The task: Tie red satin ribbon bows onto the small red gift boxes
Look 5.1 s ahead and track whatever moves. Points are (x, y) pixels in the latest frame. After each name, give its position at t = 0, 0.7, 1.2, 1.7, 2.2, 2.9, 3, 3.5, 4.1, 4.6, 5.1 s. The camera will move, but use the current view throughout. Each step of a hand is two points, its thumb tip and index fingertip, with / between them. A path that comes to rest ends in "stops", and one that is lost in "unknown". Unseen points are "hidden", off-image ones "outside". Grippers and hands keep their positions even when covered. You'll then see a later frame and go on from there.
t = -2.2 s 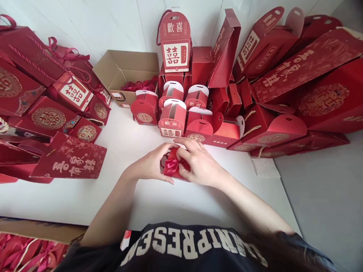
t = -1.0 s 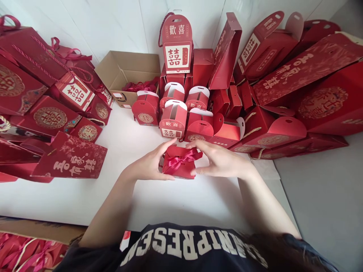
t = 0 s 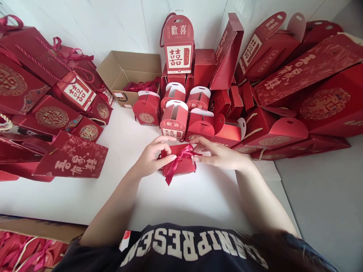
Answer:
left hand: (175, 155)/(168, 160) (169, 151)/(160, 153) (169, 159)/(166, 158) (166, 149)/(162, 156) (171, 153)/(172, 148) (174, 155)/(171, 157) (174, 155)/(170, 157) (168, 150)/(166, 149) (162, 171)/(160, 185) (161, 158)/(162, 171) (164, 160)/(163, 170)
right hand: (195, 158)/(190, 146) (200, 158)/(195, 160) (201, 158)/(198, 161) (203, 176)/(202, 178) (202, 159)/(200, 161) (183, 157)/(189, 161) (187, 158)/(193, 162) (203, 166)/(207, 172) (187, 155)/(189, 157) (190, 157)/(196, 166) (191, 160)/(196, 164)

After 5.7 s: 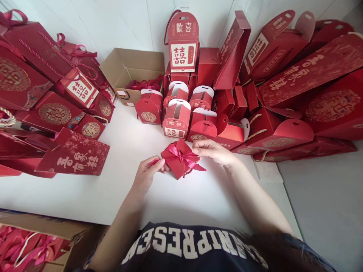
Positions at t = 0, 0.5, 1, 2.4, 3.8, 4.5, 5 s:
red gift box with satin bow: (180, 159) (179, 159) (183, 160) (180, 162) (182, 161) (197, 170) (204, 191)
red gift box with round gold emblem: hidden hidden hidden hidden (16, 230) (16, 230) (79, 211)
left hand: (165, 161)/(162, 171) (163, 162)/(160, 175) (183, 153)/(182, 150) (172, 153)/(171, 153) (182, 167)/(177, 137) (186, 181)/(181, 156) (90, 209)/(51, 187)
right hand: (192, 150)/(198, 157) (194, 143)/(198, 153) (195, 153)/(197, 161) (195, 160)/(197, 164) (203, 165)/(207, 170) (202, 186)/(196, 149) (128, 189)/(114, 149)

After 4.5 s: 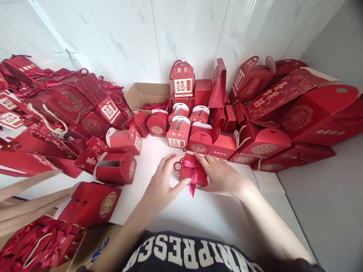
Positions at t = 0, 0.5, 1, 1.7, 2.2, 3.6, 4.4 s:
red gift box with satin bow: (193, 170) (194, 178) stops
red gift box with round gold emblem: (95, 205) (97, 202) (117, 177) (164, 121) (198, 100) (194, 99) (194, 99)
red gift box with gold emblem and white-lined flaps: (116, 168) (116, 168) (118, 162) (255, 79) (257, 93) (251, 99) (251, 99)
red gift box with double-happiness label: (125, 141) (125, 141) (125, 141) (125, 141) (125, 141) (231, 105) (220, 113)
left hand: (184, 178)/(180, 157) (106, 200)/(81, 180) unknown
right hand: (199, 187)/(194, 154) (138, 178)/(131, 148) (128, 175)/(118, 145) (240, 97)/(288, 56) (232, 109)/(247, 83) (214, 122)/(263, 93) (209, 129)/(236, 104)

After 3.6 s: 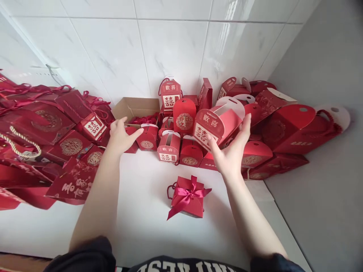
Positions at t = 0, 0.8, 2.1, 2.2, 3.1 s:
red gift box with double-happiness label: (218, 124) (209, 130) (274, 61) (279, 56) (240, 84)
dark red gift box with rounded flaps: (130, 139) (128, 136) (180, 62) (188, 63) (190, 95)
left hand: (144, 131)/(128, 117) (139, 145)/(118, 129) (182, 79)/(160, 50) (191, 77)/(171, 48) (194, 228)/(212, 187)
right hand: (205, 140)/(245, 113) (200, 146)/(223, 122) unknown

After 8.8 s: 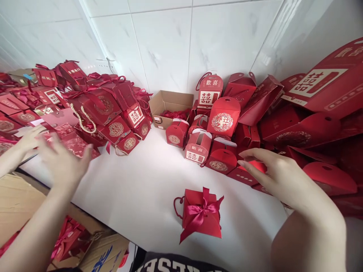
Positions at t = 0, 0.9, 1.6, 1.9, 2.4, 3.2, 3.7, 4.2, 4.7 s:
red gift box with satin bow: (201, 214) (92, 166) (99, 149) stops
red floral gift bag with calligraphy: (71, 144) (63, 151) stops
left hand: (98, 147)/(71, 134) (90, 171)/(81, 155) (93, 156)/(64, 139) (117, 156)/(120, 145) (166, 138)/(164, 137) (172, 137)/(171, 137) (171, 139)/(176, 127) unknown
right hand: (242, 162)/(241, 159) (242, 162)/(242, 159) (245, 164)/(246, 160) (240, 169)/(239, 165) (243, 181)/(234, 174) (249, 170)/(244, 171) (249, 169)/(245, 167) (252, 168)/(248, 164) (248, 169)/(242, 164)

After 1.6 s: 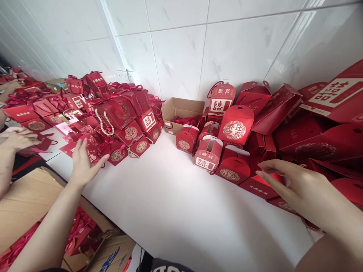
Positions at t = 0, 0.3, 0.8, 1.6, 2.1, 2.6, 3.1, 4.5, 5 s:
red satin ribbon: hidden hidden hidden hidden hidden hidden (182, 108) (213, 154) (213, 172)
left hand: (110, 156)/(88, 139) (132, 157)/(135, 147) (177, 142)/(175, 141) (183, 141)/(182, 142) (181, 144)/(186, 132) unknown
right hand: (261, 174)/(261, 170) (255, 178)/(253, 174) (259, 191)/(249, 183) (265, 180)/(259, 181) (265, 179)/(261, 177) (269, 178)/(263, 174) (264, 179)/(256, 173) (251, 156)/(234, 150) (219, 172)/(223, 178)

